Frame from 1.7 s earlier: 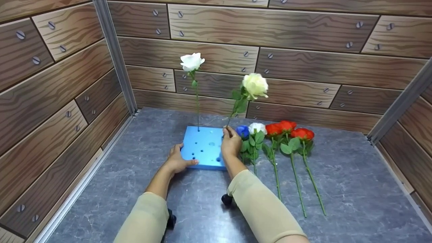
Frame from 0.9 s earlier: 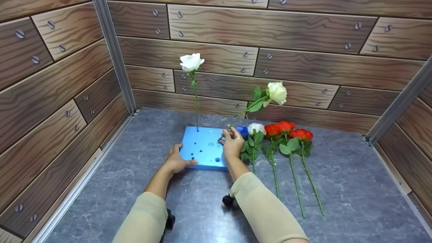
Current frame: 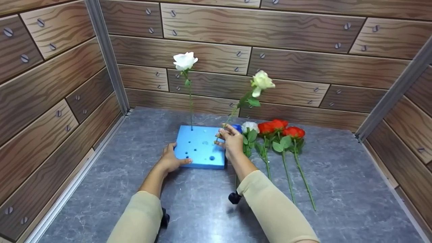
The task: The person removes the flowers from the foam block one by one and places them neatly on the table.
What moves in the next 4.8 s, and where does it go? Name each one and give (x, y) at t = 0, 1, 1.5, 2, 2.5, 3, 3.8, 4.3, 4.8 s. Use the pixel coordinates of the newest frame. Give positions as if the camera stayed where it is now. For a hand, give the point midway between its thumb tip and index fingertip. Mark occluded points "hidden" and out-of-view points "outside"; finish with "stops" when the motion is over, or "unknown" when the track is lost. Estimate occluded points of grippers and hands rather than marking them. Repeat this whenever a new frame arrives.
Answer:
pale yellow rose: (242, 103) (237, 120) (243, 126) (253, 131) (266, 138) (279, 144) (295, 148) (314, 153) (325, 160)
right hand: (228, 130) (239, 151) (248, 159) (258, 165) (272, 170) (285, 176) (302, 180) (318, 184) (329, 189)

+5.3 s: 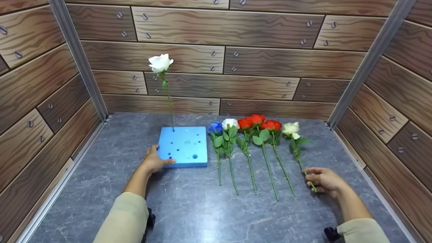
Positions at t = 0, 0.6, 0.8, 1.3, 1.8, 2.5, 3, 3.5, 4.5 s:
right hand: (305, 176) (306, 176) (305, 177) (305, 176) (304, 175) (292, 158) (276, 149) (252, 147) (220, 145)

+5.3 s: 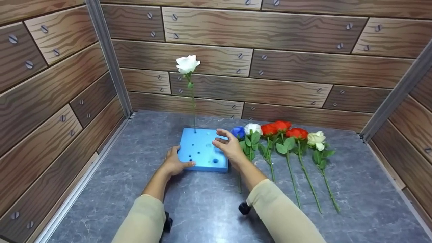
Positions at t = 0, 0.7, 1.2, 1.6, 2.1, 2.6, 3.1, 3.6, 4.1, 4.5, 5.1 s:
long-stemmed white rose: (192, 90) (192, 90) (192, 90) (192, 90) (192, 90) (196, 106) (213, 94) (229, 95) (229, 95) (228, 97) (220, 101)
right hand: (221, 139) (210, 130) (209, 126) (206, 126) (202, 128) (200, 130) (205, 126) (209, 124) (211, 124) (209, 125) (209, 131)

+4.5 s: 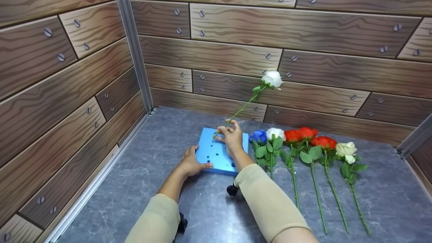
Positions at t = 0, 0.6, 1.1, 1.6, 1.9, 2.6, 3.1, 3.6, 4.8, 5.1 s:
long-stemmed white rose: (252, 99) (243, 103) (245, 109) (248, 116) (256, 121) (273, 137) (288, 148) (298, 156) (339, 168) (350, 173)
right hand: (229, 127) (229, 133) (236, 141) (245, 149) (252, 154) (272, 172) (290, 183) (303, 192) (341, 203) (354, 208)

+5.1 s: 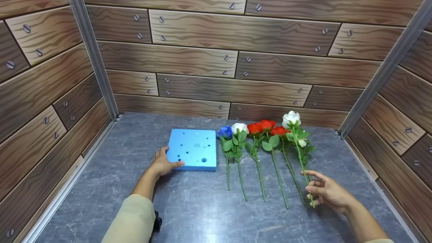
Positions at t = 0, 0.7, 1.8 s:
long-stemmed white rose: (299, 152) (326, 156) (321, 163)
right hand: (306, 182) (333, 186) (334, 188)

